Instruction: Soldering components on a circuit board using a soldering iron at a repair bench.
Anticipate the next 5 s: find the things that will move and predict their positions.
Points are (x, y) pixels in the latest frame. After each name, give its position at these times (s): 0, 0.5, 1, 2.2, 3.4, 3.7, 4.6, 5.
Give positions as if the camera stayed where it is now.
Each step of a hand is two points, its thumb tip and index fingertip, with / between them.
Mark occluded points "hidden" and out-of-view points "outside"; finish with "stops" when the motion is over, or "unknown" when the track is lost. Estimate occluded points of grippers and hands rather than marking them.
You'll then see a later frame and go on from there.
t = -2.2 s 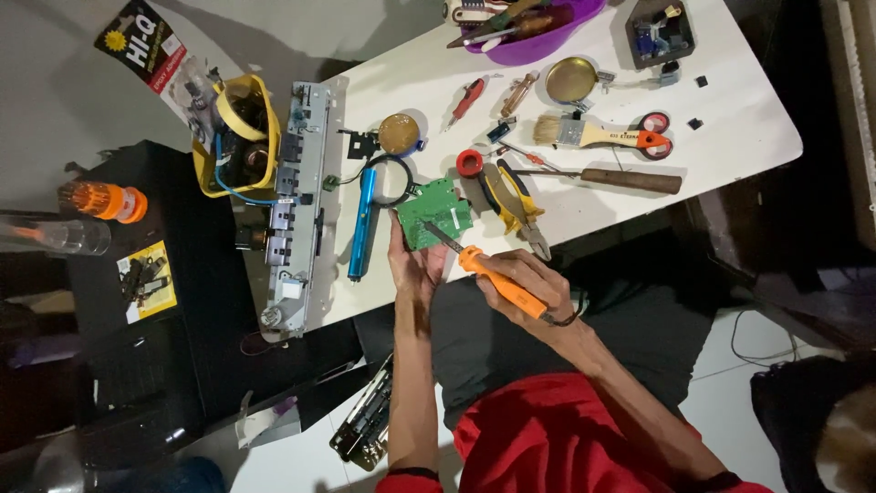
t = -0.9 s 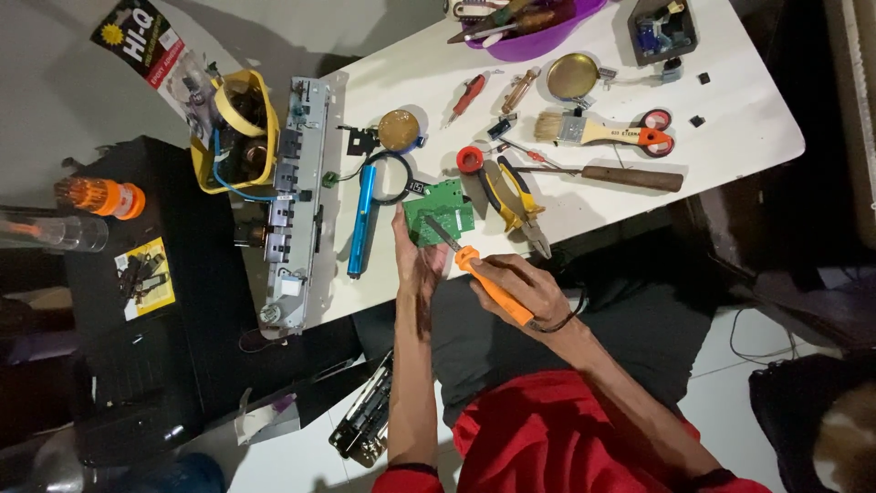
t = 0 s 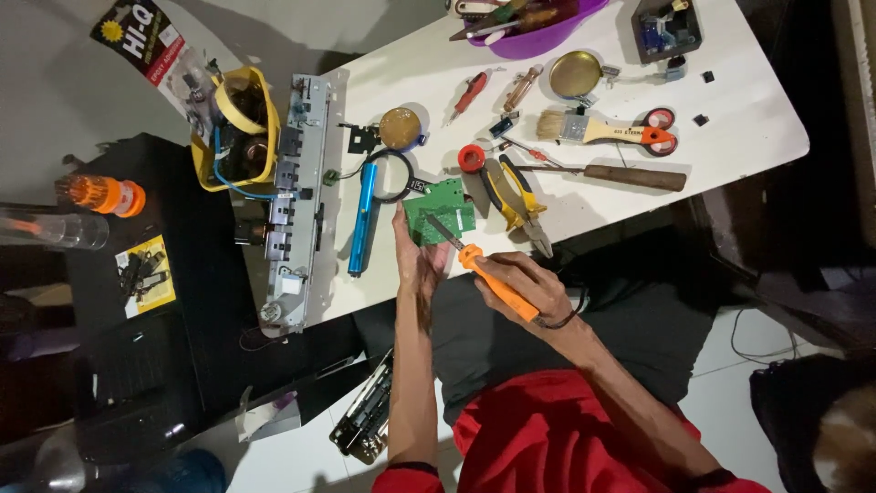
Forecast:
left hand: (400, 202)/(426, 201) (400, 197)/(428, 199) (399, 202)/(427, 201) (396, 207)/(419, 208) (419, 203)/(427, 202) (413, 204)/(424, 192) (411, 210)/(424, 204) (421, 210)/(427, 202)

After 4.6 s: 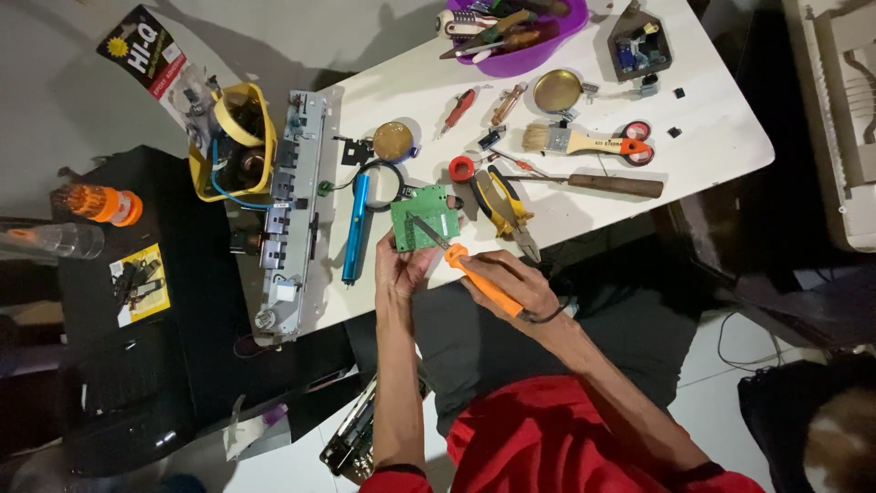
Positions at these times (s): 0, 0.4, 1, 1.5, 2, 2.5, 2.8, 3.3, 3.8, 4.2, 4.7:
orange soldering iron: (472, 270) (471, 268) (476, 267) (478, 265) (482, 256) (500, 229) (503, 214) (499, 241) (505, 242) (500, 258) (503, 258)
left hand: (404, 219)/(416, 213) (413, 219)/(420, 211) (413, 217)/(420, 214) (415, 217)/(417, 212) (414, 217)/(420, 213) (420, 225)/(423, 213) (419, 221)/(423, 207) (430, 222)/(427, 199) (427, 218)/(427, 202) (411, 215)/(421, 212) (414, 221)/(422, 217)
right hand: (465, 277)/(459, 259) (463, 272)/(458, 251) (468, 273)/(464, 251) (471, 270)/(471, 245) (471, 260)/(494, 232) (482, 236)/(483, 221) (486, 211)/(489, 215) (481, 245)/(483, 226) (491, 243)/(489, 226) (492, 258)/(489, 237) (493, 257)/(500, 241)

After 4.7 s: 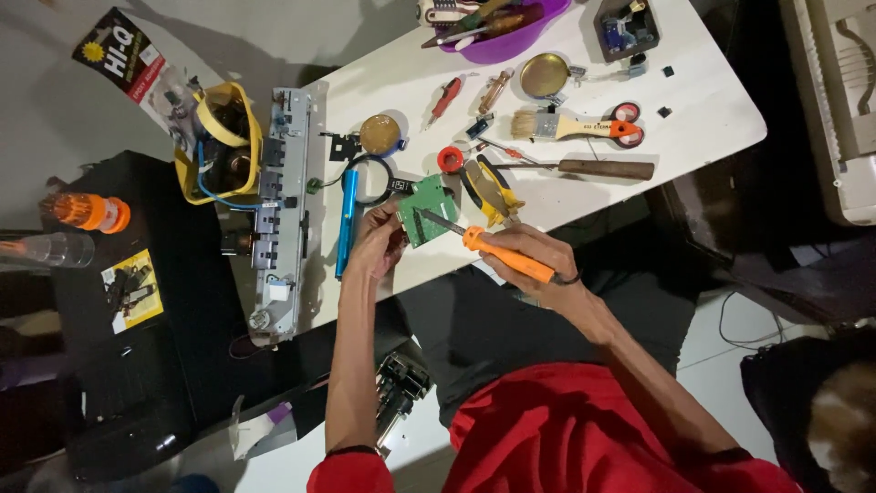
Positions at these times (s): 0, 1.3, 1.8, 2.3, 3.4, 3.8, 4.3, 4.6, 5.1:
green circuit board: (427, 208) (422, 206) (423, 206) (424, 205) (438, 232) (453, 255) (440, 248) (449, 263) (459, 272)
orange soldering iron: (493, 248) (477, 252) (484, 232) (481, 235) (498, 209) (481, 216) (482, 213) (472, 215) (455, 231)
left hand: (406, 213)/(413, 209) (401, 208)/(405, 205) (406, 205)/(409, 200) (403, 209)/(406, 202) (416, 237)/(418, 233) (432, 238)/(437, 235) (431, 234)/(437, 225) (441, 238)/(446, 232) (448, 255)/(444, 254)
right hand: (483, 247)/(489, 230) (473, 263)/(465, 247) (477, 237)/(474, 219) (474, 244)/(469, 224) (482, 234)/(478, 218) (462, 290)/(466, 218) (446, 294)/(463, 208) (472, 270)/(456, 221) (486, 285)/(437, 244)

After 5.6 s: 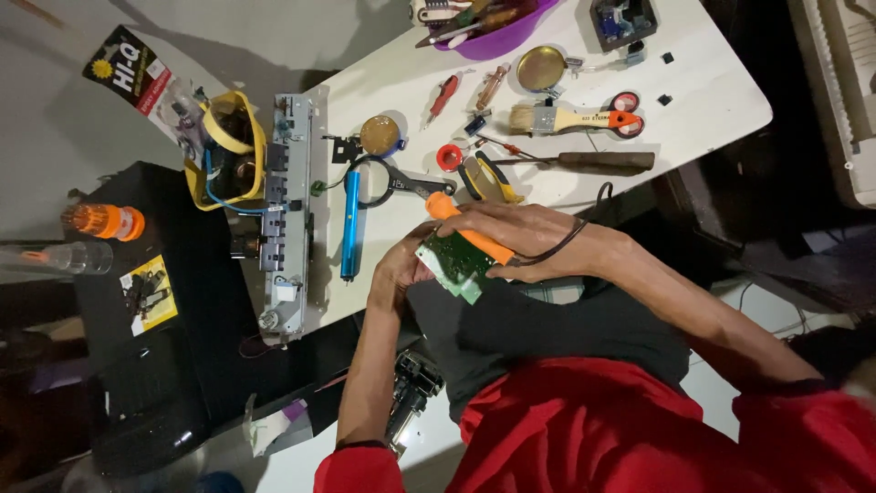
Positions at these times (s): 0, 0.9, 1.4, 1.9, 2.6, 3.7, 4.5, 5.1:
green circuit board: (456, 263) (427, 211) (415, 208) stops
orange soldering iron: (456, 219) (469, 183) (502, 211) (504, 253) (494, 257) (495, 255) (495, 257) (503, 251)
left hand: (439, 234)/(453, 231) (433, 219)/(440, 205) (427, 212)/(437, 191) (435, 222)/(429, 191) (416, 221)/(424, 194) (428, 216)/(419, 191) (417, 240)/(410, 220) (421, 219)/(421, 192)
right hand: (486, 279)/(435, 228) (426, 250)/(446, 174) (495, 232)/(500, 186) (503, 262)/(496, 242) (491, 263)/(484, 246) (494, 264)/(490, 243) (488, 269)/(488, 248) (494, 248)/(494, 235)

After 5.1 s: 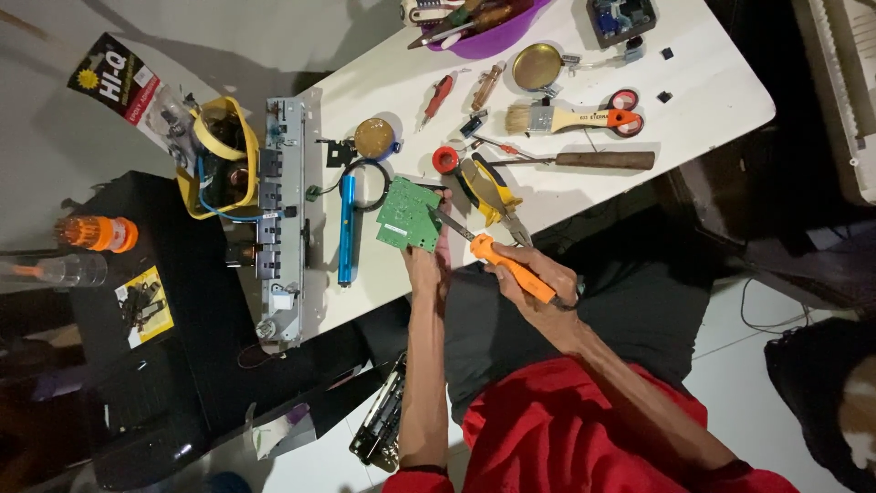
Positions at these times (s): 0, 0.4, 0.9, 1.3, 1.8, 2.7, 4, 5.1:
left hand: (416, 222)/(416, 195) (420, 230)/(409, 208) (414, 242)/(408, 228) (428, 218)/(425, 199) (429, 222)/(424, 203) (421, 219)/(425, 202) (421, 224)/(428, 204) (426, 219)/(430, 203)
right hand: (490, 254)/(489, 241) (490, 263)/(489, 245) (485, 271)/(483, 247) (505, 254)/(500, 242) (513, 250)/(500, 242) stops

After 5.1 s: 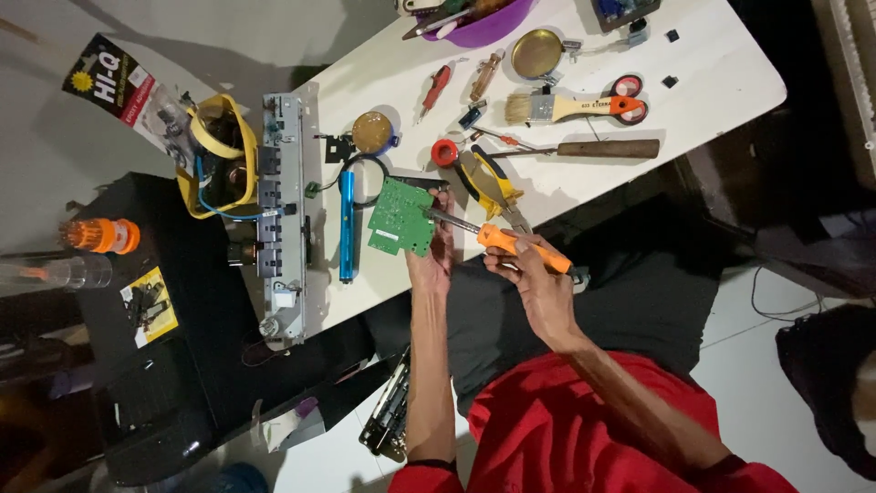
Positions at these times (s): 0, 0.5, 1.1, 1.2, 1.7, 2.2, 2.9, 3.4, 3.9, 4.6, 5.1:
orange soldering iron: (505, 242) (530, 243) (521, 250) (521, 250) (518, 257) (514, 254) (511, 246) (516, 243) (511, 248) (517, 239) (519, 252)
left hand: (424, 213)/(428, 196) (423, 215)/(425, 195) (424, 216)/(431, 199) (423, 215)/(429, 198) (426, 217)/(430, 195) (414, 220)/(426, 194) (423, 211)/(425, 189) (426, 210)/(418, 188) (424, 210)/(406, 193) (424, 218)/(402, 223) (429, 231)/(419, 210)
right hand: (515, 241)/(501, 230) (540, 243)/(531, 229) (525, 248)/(518, 236) (524, 250)/(518, 236) (519, 258)/(515, 241) (519, 255)/(511, 237) (516, 244)/(507, 230) (518, 241)/(509, 229) (519, 247)/(509, 233) (517, 239)/(516, 219) (505, 249)/(509, 231)

